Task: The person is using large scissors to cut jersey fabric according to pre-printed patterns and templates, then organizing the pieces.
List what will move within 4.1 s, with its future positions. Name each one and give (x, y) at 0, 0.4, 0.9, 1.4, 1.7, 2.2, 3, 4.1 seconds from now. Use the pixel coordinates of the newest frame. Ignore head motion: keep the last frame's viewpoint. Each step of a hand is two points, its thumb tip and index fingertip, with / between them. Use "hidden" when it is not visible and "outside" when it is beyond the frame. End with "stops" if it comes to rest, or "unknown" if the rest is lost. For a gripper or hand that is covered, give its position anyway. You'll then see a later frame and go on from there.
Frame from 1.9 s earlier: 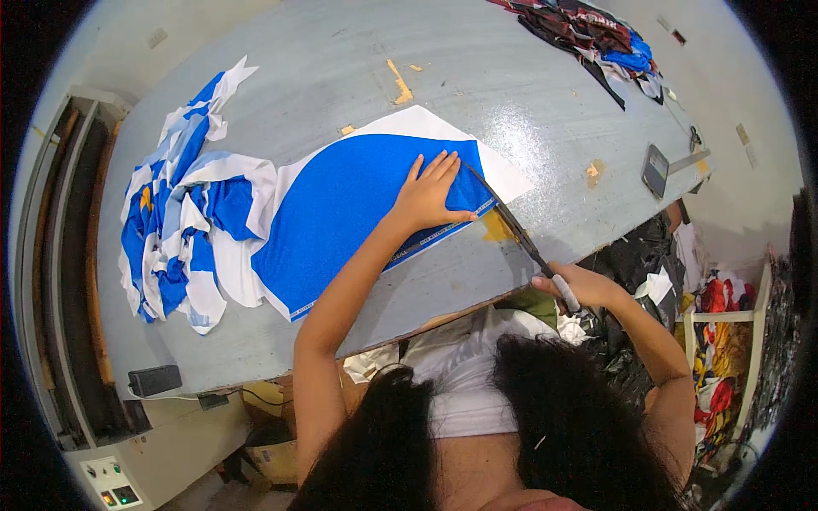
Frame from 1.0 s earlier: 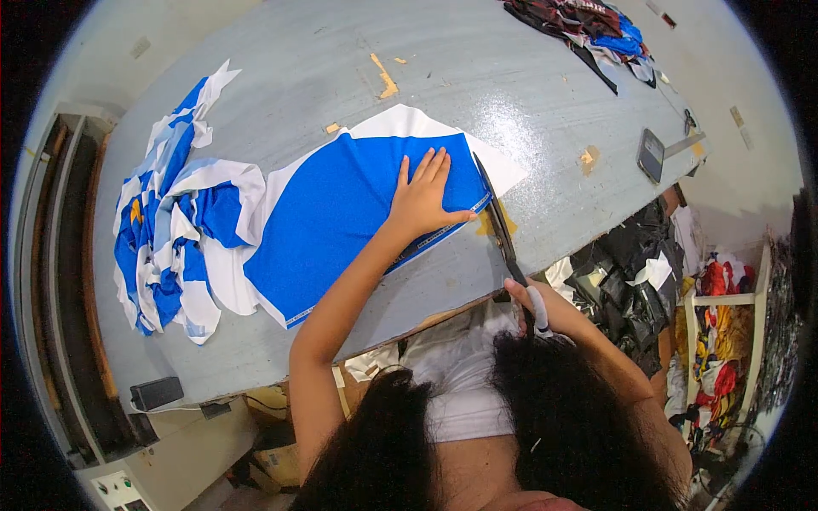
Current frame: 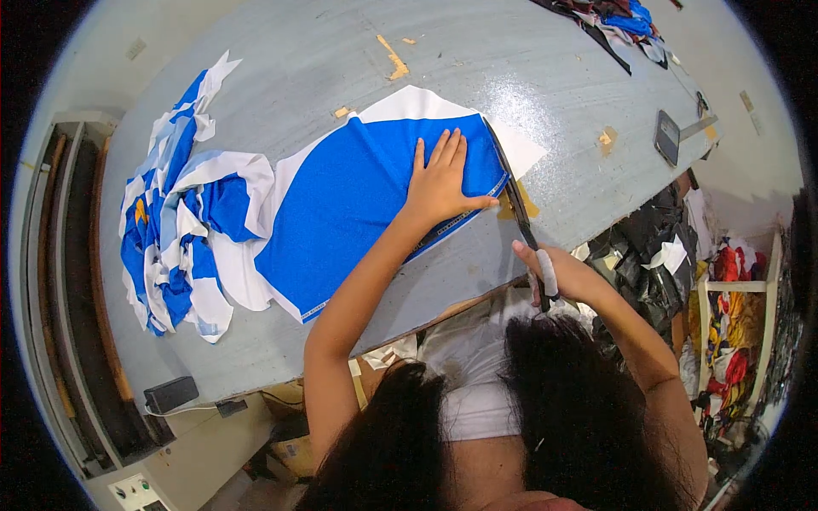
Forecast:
large black scissors: (525, 227) (525, 226) (521, 216) (520, 208) (519, 202) (595, 249) (606, 138) (602, 137)
blue jersey sleeve panel: hidden hidden hidden hidden (369, 201) (369, 195) (386, 188) (422, 142)
right hand: (517, 243)/(533, 277) (515, 241)/(532, 276) (512, 231)/(524, 260) (509, 219)/(521, 255) (508, 216)/(529, 251) (581, 248)/(563, 259) (609, 175)/(618, 162) (604, 183)/(606, 168)

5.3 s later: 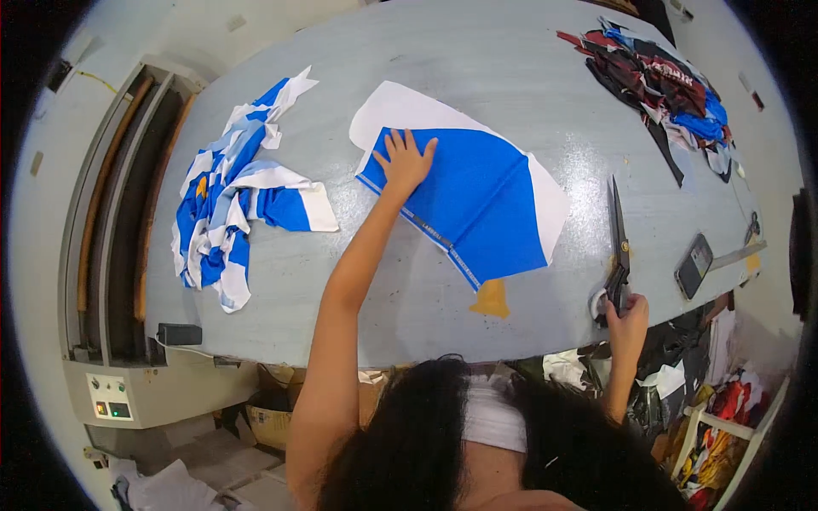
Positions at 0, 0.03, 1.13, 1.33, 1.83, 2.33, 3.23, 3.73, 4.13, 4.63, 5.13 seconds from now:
large black scissors: (621, 258) (622, 260) (558, 350) (549, 354) (535, 342) (538, 337) (527, 320) (530, 322) (526, 327) (517, 310) (511, 310)
blue jersey sleeve panel: (467, 194) (465, 194) (419, 186) (414, 193) (408, 191) hidden hidden hidden (407, 191) stops
left hand: (428, 139)/(402, 124) (423, 143)/(397, 129) (381, 152)/(356, 133) (457, 202)/(437, 171) (475, 261)/(471, 217) unknown
right hand: (613, 302)/(631, 294) (615, 306)/(633, 298) (551, 386)/(556, 393) (544, 404)/(546, 399) (547, 396)/(551, 391) (549, 395)/(554, 389) (526, 370)/(541, 369) (529, 370)/(549, 376) (518, 372)/(540, 377) (506, 353)/(533, 365) (498, 344)/(522, 354)

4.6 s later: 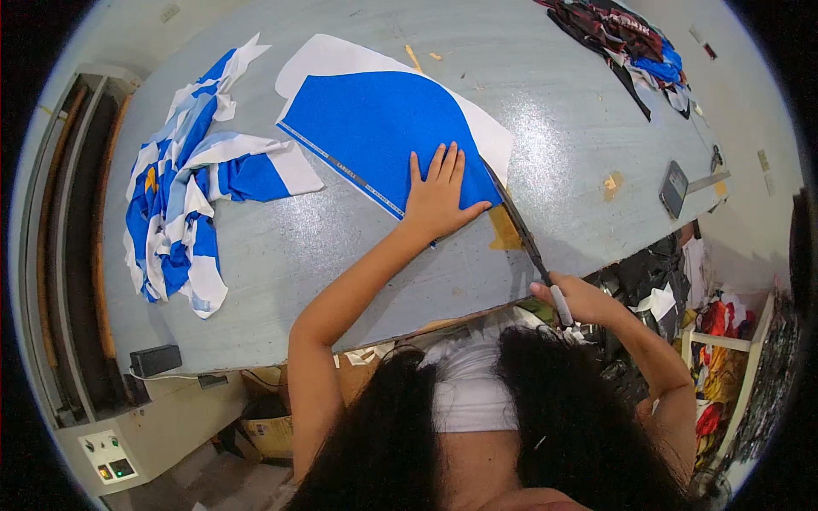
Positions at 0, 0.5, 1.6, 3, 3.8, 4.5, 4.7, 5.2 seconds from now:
large black scissors: (529, 243) (524, 243) (509, 224) (493, 167) (493, 141) (493, 125) (489, 118) (552, 172)
blue jersey sleeve panel: (391, 135) (390, 135) hidden (386, 138) hidden hidden hidden (383, 168)
curved white fabric scrap: hidden (491, 141) hidden (516, 167) stops
right hand: (532, 287)/(553, 298) (523, 279)/(540, 288) (497, 246)/(512, 270) (486, 196)/(511, 224) (494, 174)/(531, 200) (506, 153)/(547, 180) (501, 149)/(538, 169) (549, 190)/(567, 219)

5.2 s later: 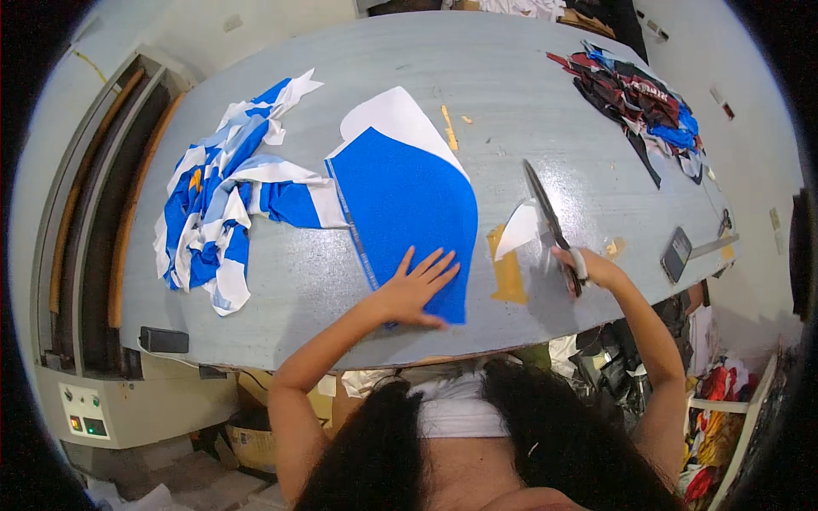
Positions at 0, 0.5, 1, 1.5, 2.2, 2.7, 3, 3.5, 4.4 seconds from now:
large black scissors: (559, 235) (535, 301) (508, 281) (506, 282) (509, 266) (510, 265) (510, 265) (506, 247) (506, 229)
blue jersey sleeve panel: (409, 215) (401, 252) (400, 253) (403, 253) (403, 254) (404, 254) (404, 254) (406, 254) hidden
left hand: (446, 324)/(456, 268) (436, 210)/(427, 185) (450, 243)/(435, 206) (454, 248)/(431, 206) (456, 250)/(429, 204) unknown
right hand: (554, 251)/(568, 279) (555, 325)/(562, 348) (508, 305)/(524, 329) (504, 310)/(514, 326) (505, 295)/(527, 308) (507, 294)/(529, 301) (509, 293)/(530, 309) (510, 276)/(534, 292) (514, 259)/(538, 266)

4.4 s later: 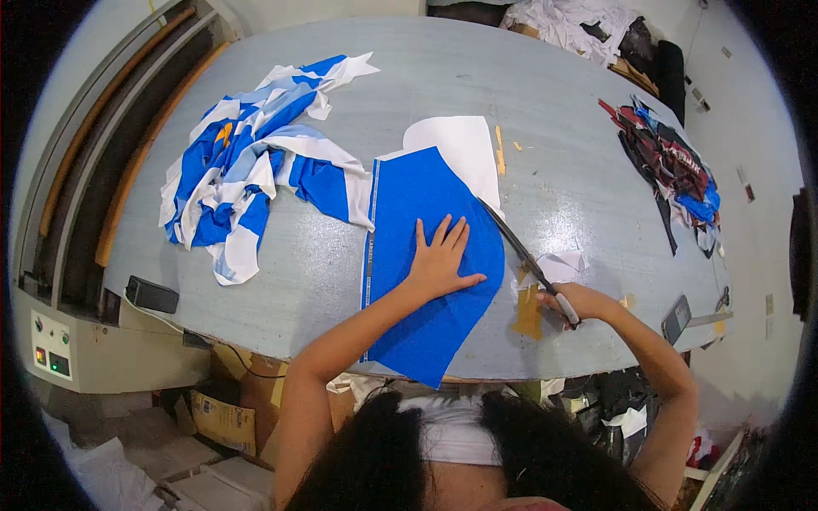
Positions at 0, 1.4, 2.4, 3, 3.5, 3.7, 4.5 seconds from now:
large black scissors: (533, 266) (515, 236) (491, 213) (479, 205) (471, 195) (465, 188) (571, 300)
blue jersey sleeve panel: hidden (429, 265) (430, 265) (430, 265) (428, 266) (426, 266) (447, 252)
large white fabric scrap: hidden (463, 148) (544, 259) stops
right hand: (537, 297)/(554, 307) (520, 257)/(537, 280) (490, 239)/(515, 264) (476, 223)/(499, 251) (466, 213)/(479, 237) (459, 211)/(471, 226) (569, 317)/(565, 343)

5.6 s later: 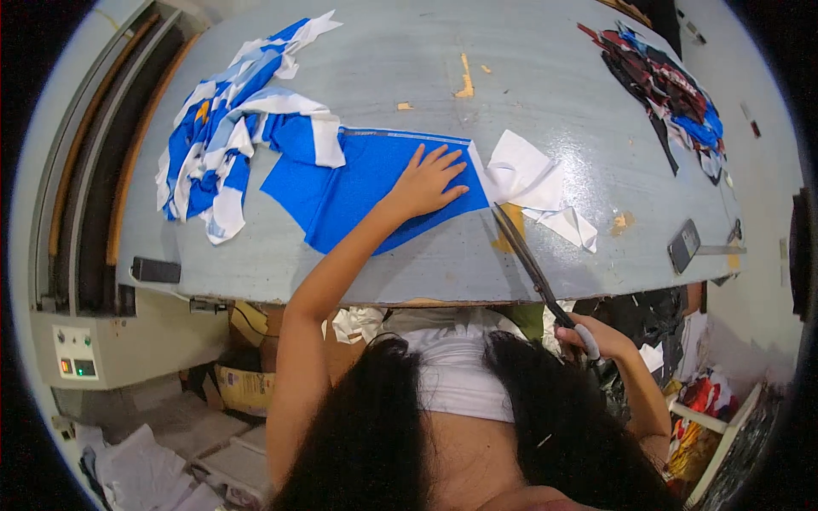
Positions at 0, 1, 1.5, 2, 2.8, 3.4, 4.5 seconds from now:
large black scissors: (538, 280) (524, 266) (518, 252) (507, 232) (501, 216) (500, 214) (561, 295)
large white fabric scrap: (525, 172) (525, 172) (525, 172) (525, 172) (525, 172) (525, 172) (621, 294)
left hand: (463, 192)/(463, 165) (459, 206)/(446, 158) (460, 209)/(446, 157) (461, 210)/(446, 158) (461, 211)/(445, 157) (458, 202)/(440, 154) (449, 197)/(417, 154)
right hand: (557, 333)/(558, 337) (523, 311)/(545, 323) (514, 291)/(537, 300) (504, 269)/(530, 287) (495, 247)/(516, 265) (496, 246)/(515, 262) (538, 289)/(510, 296)

